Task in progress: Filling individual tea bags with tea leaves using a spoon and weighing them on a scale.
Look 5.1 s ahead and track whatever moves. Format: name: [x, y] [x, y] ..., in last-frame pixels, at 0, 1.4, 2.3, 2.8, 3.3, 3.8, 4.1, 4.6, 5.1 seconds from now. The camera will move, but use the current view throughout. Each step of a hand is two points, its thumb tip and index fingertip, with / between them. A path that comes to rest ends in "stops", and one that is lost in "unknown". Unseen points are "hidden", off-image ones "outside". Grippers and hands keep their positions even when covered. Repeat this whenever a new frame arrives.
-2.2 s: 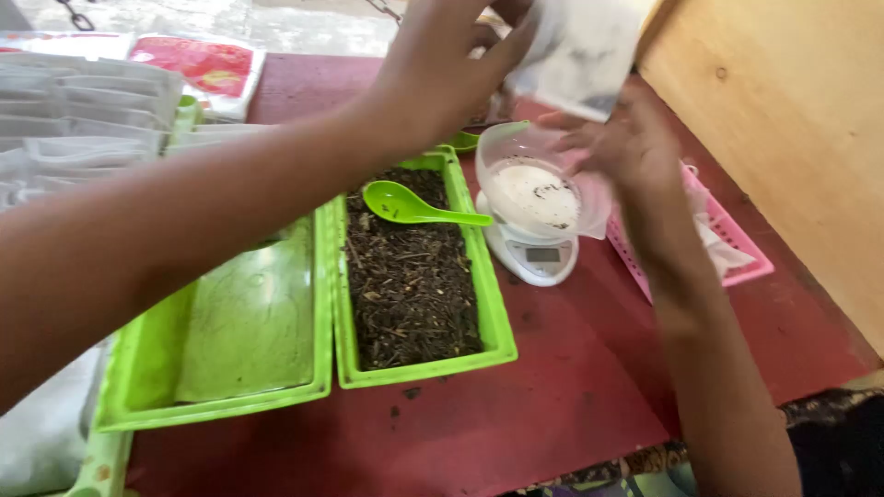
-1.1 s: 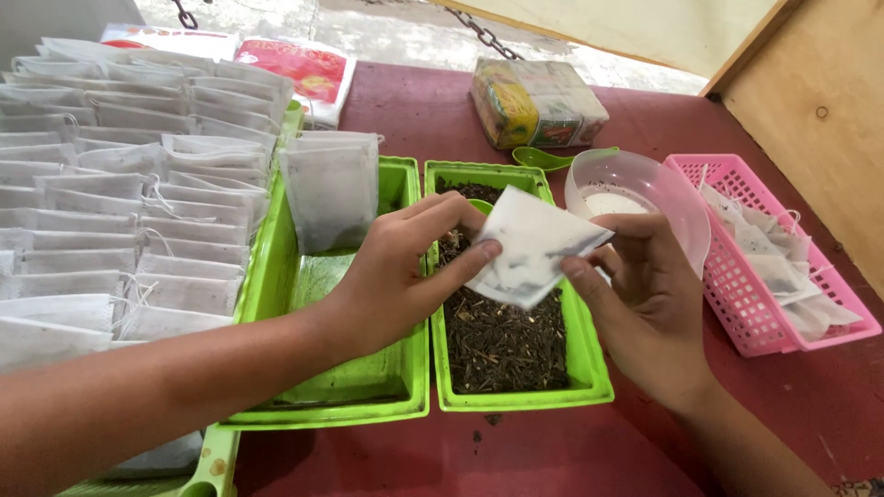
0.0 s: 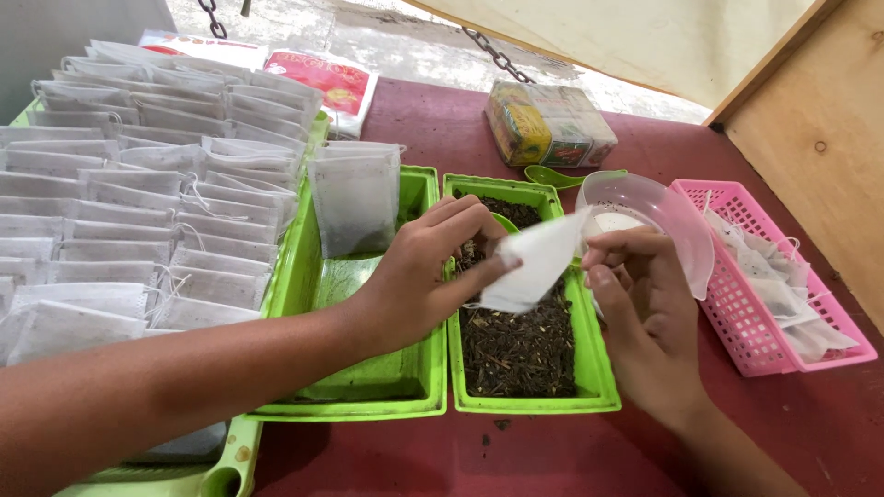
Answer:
white drawstring tea bag: [536, 262] [552, 275] [505, 245] [520, 276] [539, 264] [526, 287] [527, 289] [524, 284] [523, 281]
left hand: [514, 260]/[500, 253] [526, 302]/[556, 241] [500, 268]/[484, 259] [525, 287]/[494, 290] [533, 298]/[499, 289] [520, 323]/[567, 257] [519, 316]/[567, 265] [519, 309]/[558, 251] [511, 303]/[548, 246]
right hand: [598, 269]/[597, 244] [594, 283]/[571, 251] [598, 259]/[601, 226] [571, 314]/[552, 288] [570, 288]/[580, 286] [560, 305]/[555, 302] [572, 295]/[568, 312] [573, 292]/[569, 286] [602, 259]/[610, 231]

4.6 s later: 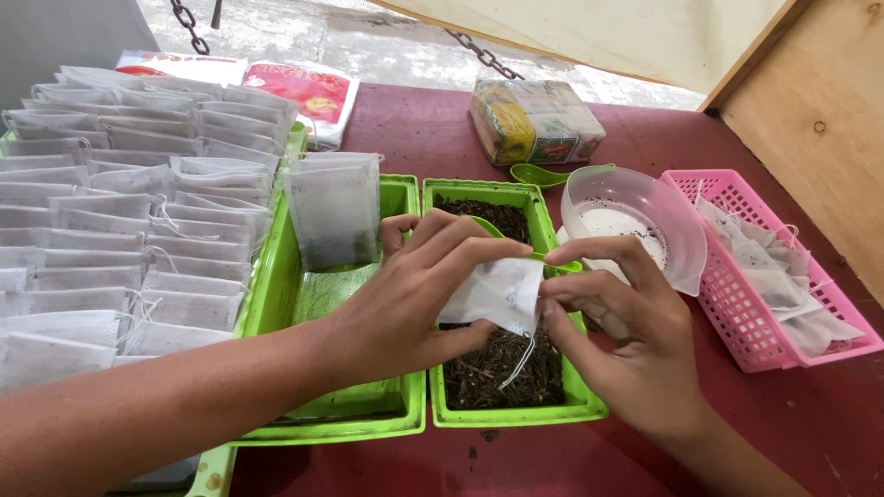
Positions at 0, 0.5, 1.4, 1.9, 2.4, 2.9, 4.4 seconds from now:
white drawstring tea bag: [495, 294] [494, 291] [450, 217] [456, 220] [460, 232] [460, 235] [442, 225]
bright green plastic spoon: [518, 248] [518, 248] [520, 246] [538, 310] [533, 330] [512, 318] [516, 277]
left hand: [492, 320]/[526, 258] [484, 314]/[516, 253] [446, 236]/[464, 170] [448, 248]/[470, 174] [455, 255]/[479, 189] [452, 260]/[471, 177] [453, 243]/[451, 171]
right hand: [546, 299]/[540, 294] [579, 262]/[583, 233] [604, 247]/[603, 242] [605, 275]/[616, 265] [585, 291]/[584, 282] [581, 297]/[578, 295] [585, 285]/[575, 291]

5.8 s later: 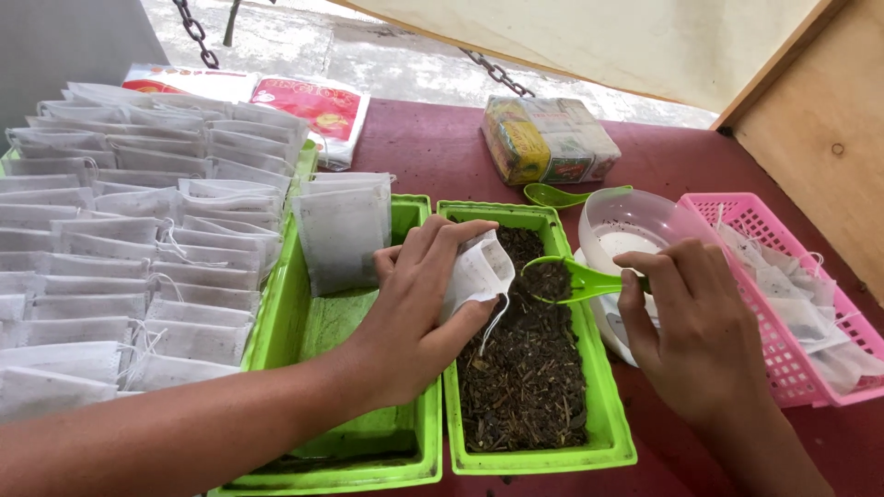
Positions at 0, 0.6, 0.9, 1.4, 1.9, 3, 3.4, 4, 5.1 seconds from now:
white drawstring tea bag: [477, 276] [477, 277] [480, 279] [478, 279] [480, 282] [481, 283] [481, 283] [481, 282] [481, 297]
bright green plastic spoon: [580, 282] [551, 307] [545, 315] [551, 268] [546, 316] [561, 362] [545, 344] [559, 299] [578, 290]
left hand: [486, 302]/[496, 239] [482, 304]/[502, 244] [483, 306]/[507, 246] [477, 308]/[505, 246] [477, 309]/[505, 247] [478, 313]/[505, 249] [480, 310]/[505, 250] [479, 310]/[507, 248] [489, 320]/[514, 268]
right hand: [628, 278]/[624, 264] [574, 315]/[578, 304] [566, 328]/[568, 316] [583, 305]/[573, 273] [568, 327]/[557, 306] [598, 348]/[612, 362] [566, 361]/[583, 344] [592, 315]/[592, 292] [632, 283]/[624, 279]

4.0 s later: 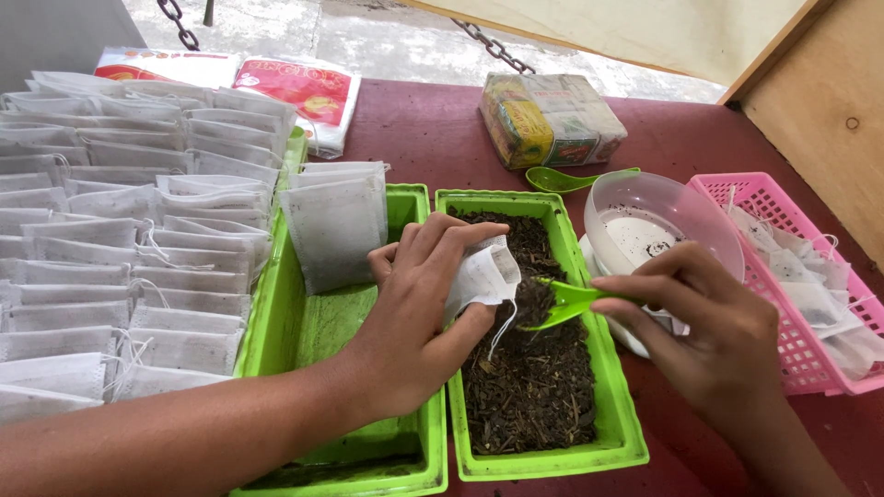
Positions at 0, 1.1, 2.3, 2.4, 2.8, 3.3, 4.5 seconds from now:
white drawstring tea bag: [482, 277] [482, 292] [488, 311] [485, 305] [470, 277] [508, 364] [531, 306]
bright green plastic spoon: [569, 301] [588, 291] [583, 298] [593, 284] [586, 271] [555, 301] [555, 301]
left hand: [481, 308]/[510, 240] [491, 316]/[517, 261] [517, 338]/[541, 270] [516, 333]/[537, 260] [467, 285]/[520, 228] [477, 384]/[584, 296] [530, 349]/[542, 310]
right hand: [599, 308]/[599, 284] [643, 274]/[633, 270] [627, 321]/[664, 343] [634, 314]/[676, 343] [605, 298]/[629, 308] [577, 366]/[583, 326] [579, 344]/[580, 329]

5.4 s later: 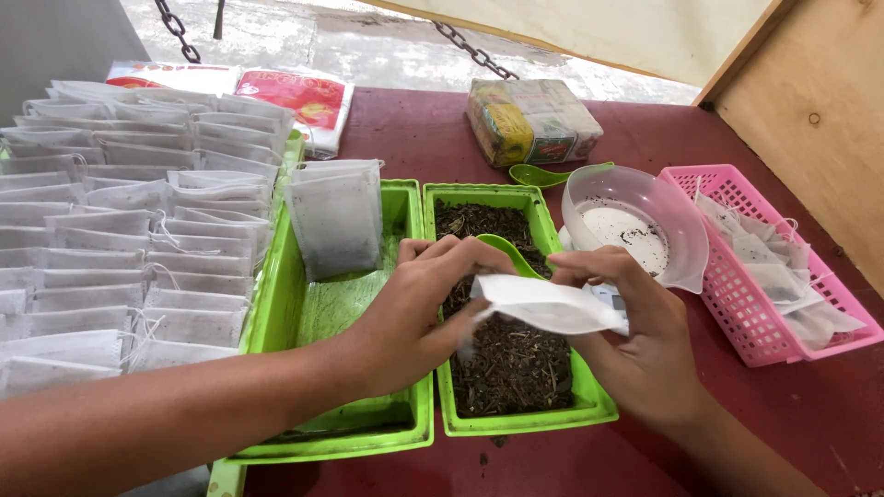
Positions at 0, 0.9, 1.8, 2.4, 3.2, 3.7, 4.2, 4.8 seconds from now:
white drawstring tea bag: [548, 304] [513, 277] [528, 291] [658, 223] [641, 221] [640, 222] [638, 222] [618, 217]
left hand: [485, 304]/[507, 280] [507, 314]/[516, 259] [509, 301]/[492, 316] [651, 234]/[657, 208] [636, 211]/[666, 132] [619, 239]/[616, 234] [627, 227]/[620, 222] [621, 158]/[602, 170]
right hand: [552, 308]/[555, 261] [536, 315]/[560, 324] [554, 317]/[557, 308] [682, 227]/[692, 221] [678, 218]/[684, 211] [667, 233]/[654, 250] [684, 223]/[671, 227] [688, 208]/[687, 203]

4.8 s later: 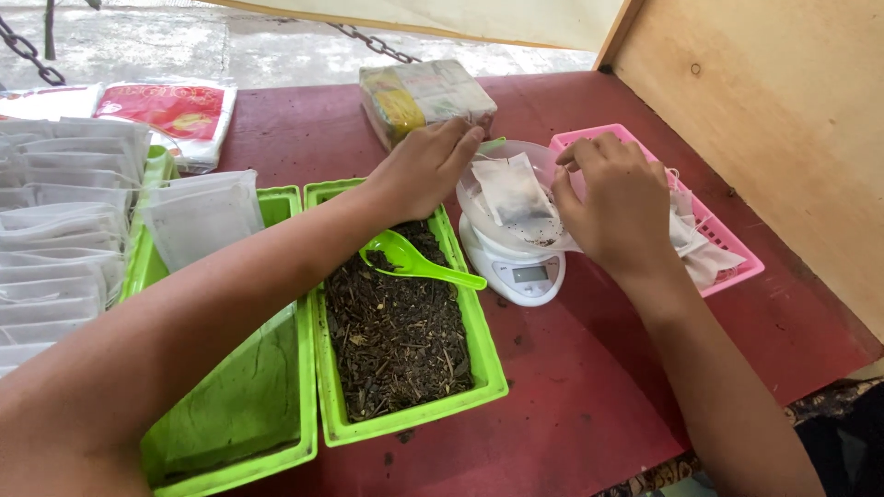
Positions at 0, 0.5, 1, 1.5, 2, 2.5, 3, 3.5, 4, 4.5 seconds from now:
left hand: [484, 131]/[478, 146] [480, 148]/[476, 146] [483, 175]/[477, 144] [482, 176]/[482, 170] stops
right hand: [564, 172]/[564, 168] [551, 178]/[549, 175] [547, 180]/[547, 181] [536, 185]/[539, 182] [529, 189]/[531, 183] stops

